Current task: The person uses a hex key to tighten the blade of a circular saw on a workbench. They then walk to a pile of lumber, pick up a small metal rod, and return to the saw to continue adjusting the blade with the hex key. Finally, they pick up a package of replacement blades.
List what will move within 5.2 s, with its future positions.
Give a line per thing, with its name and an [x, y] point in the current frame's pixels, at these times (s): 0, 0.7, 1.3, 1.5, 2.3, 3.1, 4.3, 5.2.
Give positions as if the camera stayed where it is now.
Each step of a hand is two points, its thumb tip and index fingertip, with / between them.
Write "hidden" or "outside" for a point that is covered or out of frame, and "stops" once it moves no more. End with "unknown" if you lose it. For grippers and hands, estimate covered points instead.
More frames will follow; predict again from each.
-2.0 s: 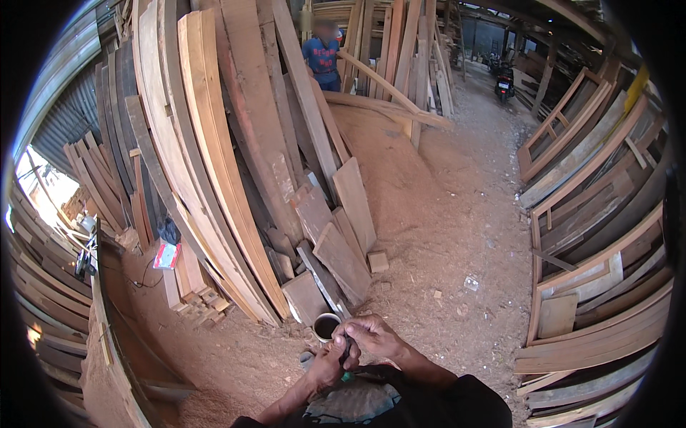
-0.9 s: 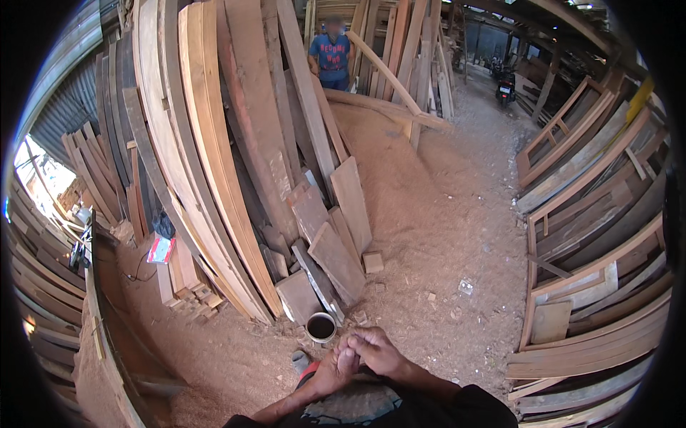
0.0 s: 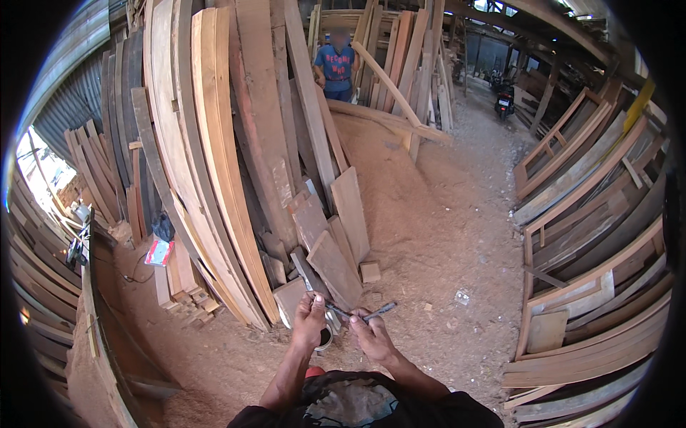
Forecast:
Y-shaped socket wrench with green hub: [359, 319] [346, 324] [358, 318] [357, 318] [368, 317] [382, 304] [386, 310] [379, 313]
left hand: [317, 295]/[324, 299] [304, 295]/[305, 309] [307, 296]/[312, 300] [307, 297]/[311, 305] [314, 299]/[320, 308] [354, 292]/[353, 279] [329, 289]/[325, 304] [326, 295]/[327, 309]
right hand: [350, 319]/[346, 321] [345, 313]/[331, 322] [353, 315]/[351, 319] [349, 318]/[344, 321] [356, 320]/[353, 314] [387, 301]/[374, 300] [379, 311]/[371, 307] [368, 318]/[363, 312]

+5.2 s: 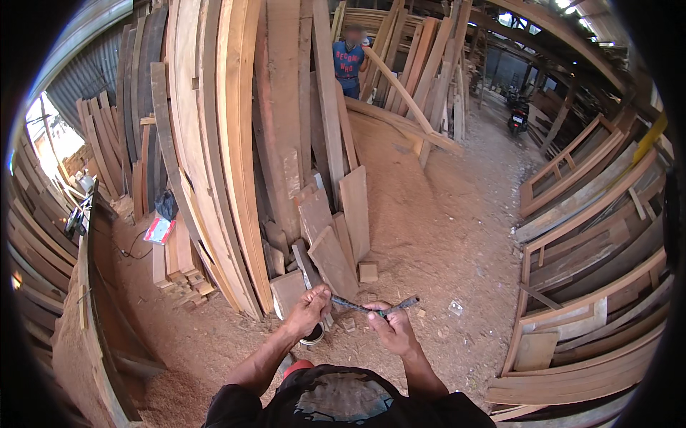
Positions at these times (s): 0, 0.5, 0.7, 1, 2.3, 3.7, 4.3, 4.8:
Y-shaped socket wrench with green hub: [379, 312] [375, 316] [365, 321] [344, 322] [136, 319] [99, 251] [88, 231] [88, 208]
small metal blade bolt: hidden hidden hidden hidden [126, 345] [99, 262] [85, 237] [84, 216]
left hand: [328, 289]/[327, 304] [323, 298]/[320, 311] [314, 305]/[313, 318] [293, 314]/[297, 326] [108, 339]/[115, 325] [99, 261]/[99, 262] [85, 236]/[86, 237] [83, 217]/[84, 217]
right hand: [368, 316]/[363, 310] [362, 320]/[358, 316] [354, 325]/[350, 321] [334, 328]/[329, 324] [132, 329]/[132, 328] [95, 255]/[98, 256] [85, 235]/[87, 235] [85, 211]/[86, 211]

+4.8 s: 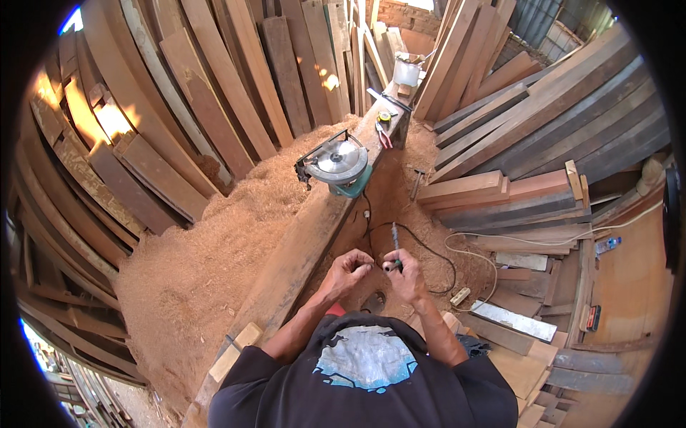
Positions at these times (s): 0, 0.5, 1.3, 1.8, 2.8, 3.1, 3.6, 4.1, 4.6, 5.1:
Y-shaped socket wrench with green hub: [398, 263] [407, 193] [396, 155] [370, 160] [363, 154] stops
small metal blade bolt: [372, 264] [356, 227] [335, 180] [335, 171] [339, 167] stops
left hand: [369, 269]/[370, 265] [339, 209]/[340, 208] [335, 181]/[331, 180] [335, 172]/[331, 171] [339, 173]/[338, 168] [337, 172]/[332, 164] [338, 174]/[337, 168] stops
right hand: [386, 266]/[388, 259] [399, 197]/[400, 191] [395, 157]/[392, 153] [368, 161]/[366, 157] [369, 156]/[366, 150] [356, 146]/[354, 145] [344, 167]/[342, 163] [344, 166]/[341, 161] [349, 161]/[348, 157] [348, 164]/[343, 160]

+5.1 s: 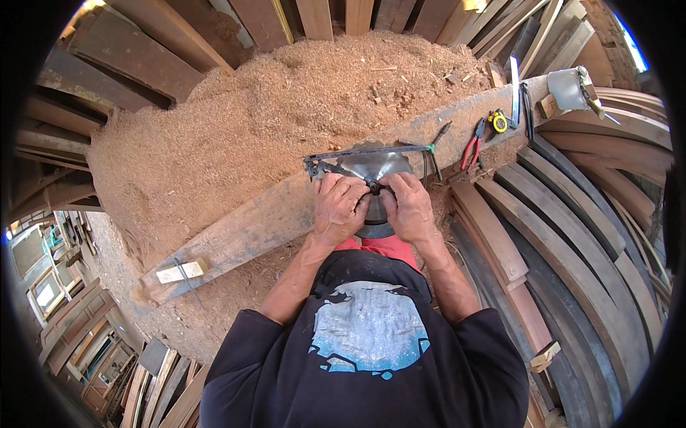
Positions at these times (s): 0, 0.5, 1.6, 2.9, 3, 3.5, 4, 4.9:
left hand: [365, 199]/[367, 191] [365, 198]/[366, 190] [363, 196]/[366, 188] [361, 198]/[367, 191] [360, 197]/[366, 191] [360, 198]/[365, 190] [357, 186]/[362, 181] [353, 186]/[365, 179]

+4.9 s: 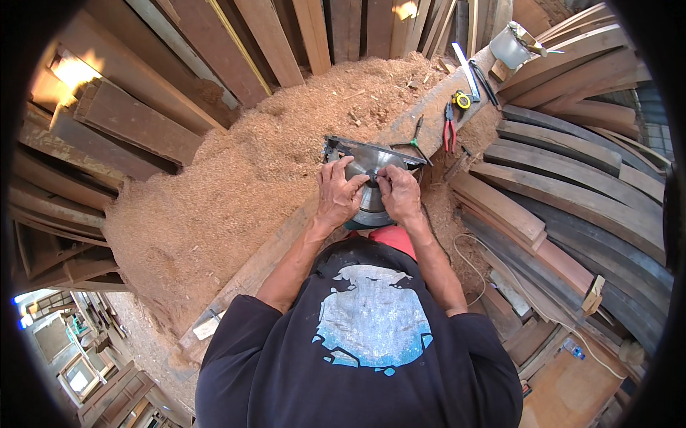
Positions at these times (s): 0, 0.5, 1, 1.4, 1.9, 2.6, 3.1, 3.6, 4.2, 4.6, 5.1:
Y-shaped socket wrench with green hub: [414, 143] [414, 143] [414, 143] [414, 143] [414, 145] [425, 144] [474, 171] [455, 191] [447, 193] [443, 194] [438, 198]
small metal blade bolt: [372, 177] [373, 178] [377, 179] [373, 179] [372, 182] [371, 181] [372, 172] [386, 164] [377, 166] [379, 166] [385, 171]
left hand: [360, 189]/[367, 178] [360, 190]/[366, 179] [365, 193]/[375, 180] [367, 194]/[373, 182] [369, 191]/[371, 183] [370, 191]/[371, 176] [367, 173]/[366, 170] [374, 160]/[378, 154] [369, 163]/[372, 156] [373, 167]/[377, 160] [381, 178]/[385, 160]
right hand: [380, 179]/[383, 174] [384, 177]/[384, 171] [384, 187]/[384, 179] [403, 176]/[402, 169] [417, 156]/[418, 145] [424, 153]/[424, 142] [465, 165]/[460, 164] [446, 189]/[436, 187] [436, 189]/[427, 187] [432, 191]/[423, 186] [434, 196]/[421, 189]

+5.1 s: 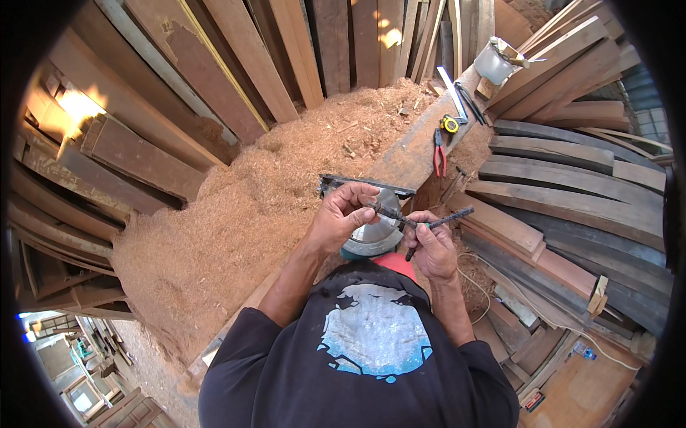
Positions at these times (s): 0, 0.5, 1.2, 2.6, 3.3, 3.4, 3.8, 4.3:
Y-shaped socket wrench with green hub: [424, 227] [420, 227] [411, 227] [432, 173] [407, 175] [408, 175] [409, 174] [410, 168]
small metal blade bolt: [374, 207] [372, 198] [369, 186] hidden hidden hidden hidden hidden
left hand: [371, 213]/[374, 195] [368, 205]/[375, 194] [361, 185]/[376, 176] [353, 212]/[350, 196] [348, 220]/[338, 194] [348, 219]/[332, 192] [341, 211]/[322, 187] [356, 214]/[333, 178]
right hand: [421, 226]/[410, 219] [414, 229]/[403, 213] [398, 228]/[398, 205] [424, 180]/[432, 162] [408, 181]/[412, 173] [408, 182]/[413, 172] [408, 182]/[414, 171] [385, 195]/[384, 202]

